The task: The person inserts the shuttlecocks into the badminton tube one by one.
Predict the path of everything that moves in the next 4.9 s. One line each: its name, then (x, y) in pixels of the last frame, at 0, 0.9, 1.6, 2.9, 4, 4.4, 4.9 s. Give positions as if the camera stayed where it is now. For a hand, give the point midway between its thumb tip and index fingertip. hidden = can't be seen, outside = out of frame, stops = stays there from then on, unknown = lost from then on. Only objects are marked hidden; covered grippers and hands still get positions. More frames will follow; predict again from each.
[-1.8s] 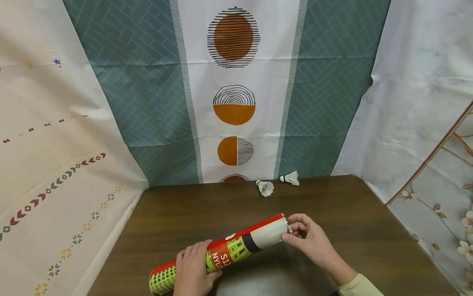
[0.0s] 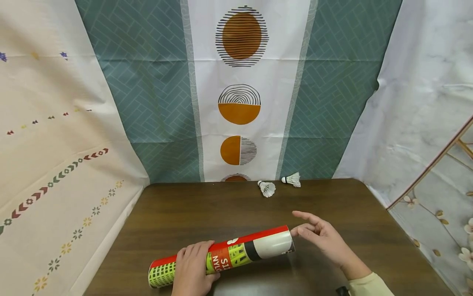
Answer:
right hand: (294, 223) (302, 199) (291, 186) (291, 235) (278, 232) stops

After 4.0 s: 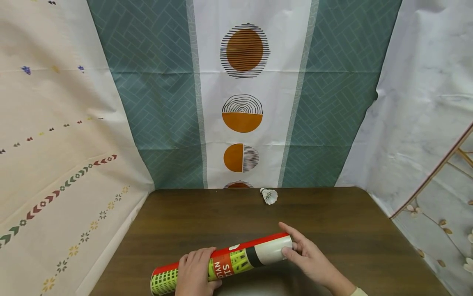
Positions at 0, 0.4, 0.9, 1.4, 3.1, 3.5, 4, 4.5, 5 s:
right hand: (279, 238) (281, 239) (281, 241) (281, 241) (287, 235) (291, 222) (278, 201) (271, 192) (268, 194)

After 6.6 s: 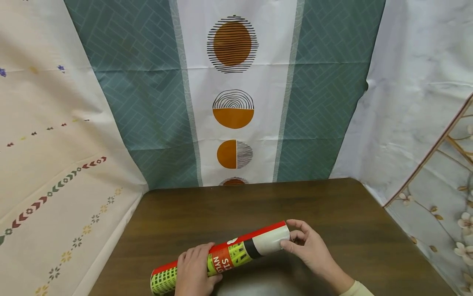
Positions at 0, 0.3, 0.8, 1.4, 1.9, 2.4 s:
red and green badminton tube: (221, 257) (224, 254) (245, 246) (230, 225) (225, 216) (229, 216)
left hand: (217, 263) (220, 260) (222, 259) (213, 241) (212, 230) (211, 231)
right hand: (283, 231) (283, 226) (297, 212) (303, 208) (318, 218) (322, 220)

